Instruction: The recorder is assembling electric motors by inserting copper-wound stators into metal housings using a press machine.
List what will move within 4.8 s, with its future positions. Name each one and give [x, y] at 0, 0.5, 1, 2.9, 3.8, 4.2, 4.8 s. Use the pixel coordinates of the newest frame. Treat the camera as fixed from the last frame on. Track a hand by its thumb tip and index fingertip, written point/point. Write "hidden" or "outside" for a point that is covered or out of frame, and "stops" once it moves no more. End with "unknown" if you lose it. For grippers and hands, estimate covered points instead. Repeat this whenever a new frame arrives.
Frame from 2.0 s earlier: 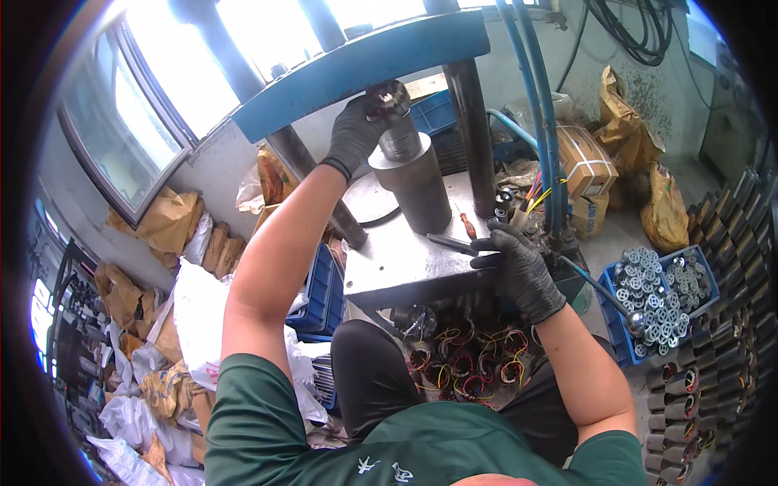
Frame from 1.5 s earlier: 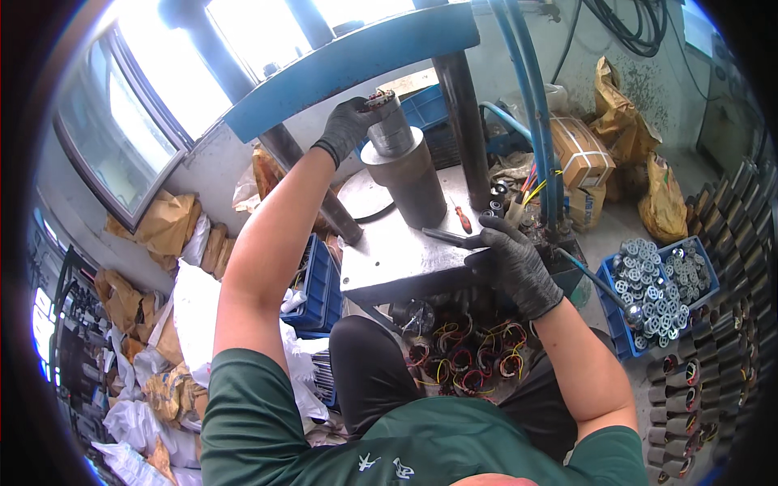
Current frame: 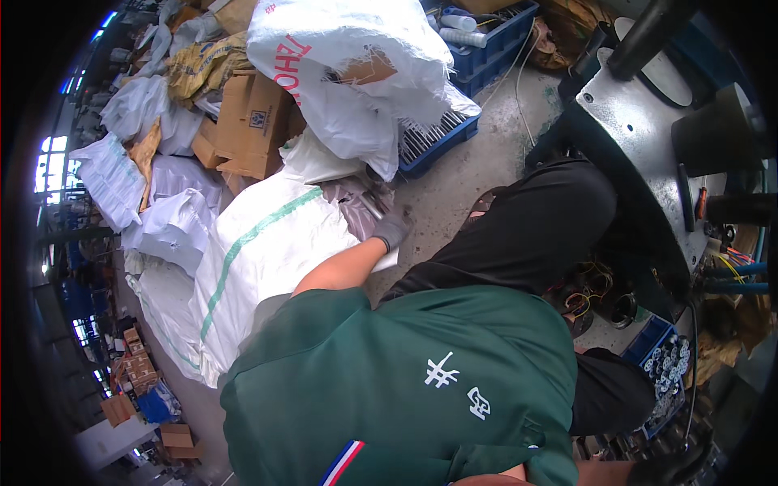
press control lever: [695, 358] [695, 358] [707, 353] [724, 321] [717, 346] [709, 361] [702, 360]
left hand: [411, 221]/[405, 209] [393, 189]/[383, 180] [389, 183]/[382, 178] unknown
right hand: [703, 435]/[716, 420] [689, 442]/[696, 442] [728, 410]/[728, 418] unknown

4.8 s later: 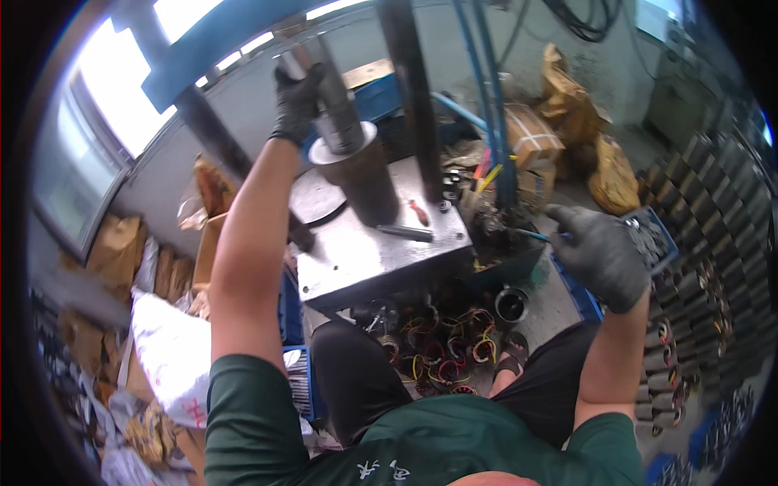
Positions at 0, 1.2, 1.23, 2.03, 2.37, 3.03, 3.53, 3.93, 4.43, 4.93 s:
shiny cylindrical motor housing: [311, 68] [297, 80] [293, 82] [317, 87] [318, 90] [317, 89] [316, 90] [322, 91] [323, 97] [326, 96]
press control lever: [539, 237] [542, 270] [538, 270] [533, 269] [534, 270] [528, 242] [533, 254] [534, 273] stops
left hand: [321, 66]/[298, 62] [323, 113]/[307, 113] [320, 114]/[304, 112] [349, 111]/[314, 100] [350, 109]/[314, 100] [347, 112]/[327, 106] [341, 107]/[313, 93] [349, 108]/[321, 101] [333, 107]/[319, 101] [338, 111]/[320, 105]
right hand: [555, 235]/[550, 211] [557, 333]/[562, 327] [556, 331]/[561, 325] [563, 323]/[570, 325] [564, 324]/[571, 324] [576, 221]/[567, 209] [566, 287]/[561, 266] [565, 329]/[566, 326] [564, 327]/[564, 317] [564, 329]/[562, 317]

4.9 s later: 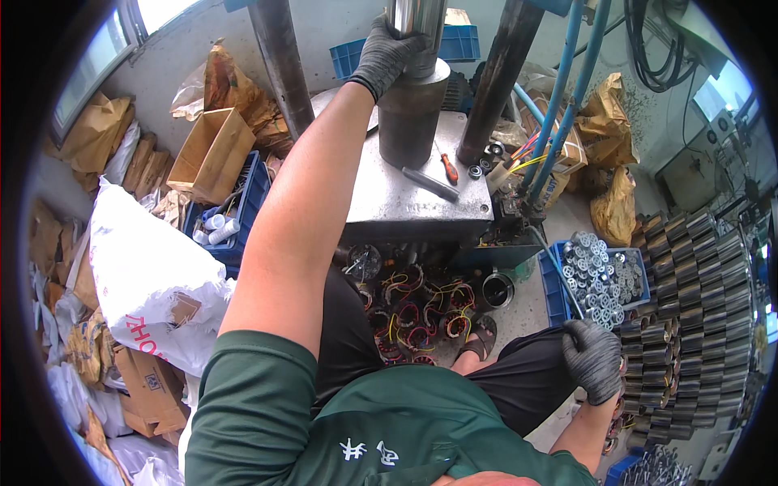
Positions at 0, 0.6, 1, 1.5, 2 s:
left hand: [426, 37]/[405, 24] [435, 45]/[402, 33] [432, 39]/[411, 30] [433, 44]/[417, 40] [431, 43]/[416, 41]
right hand: [569, 336]/[570, 325] [581, 327]/[581, 309] [579, 327]/[576, 315] [582, 325]/[580, 312] [585, 324]/[581, 310]

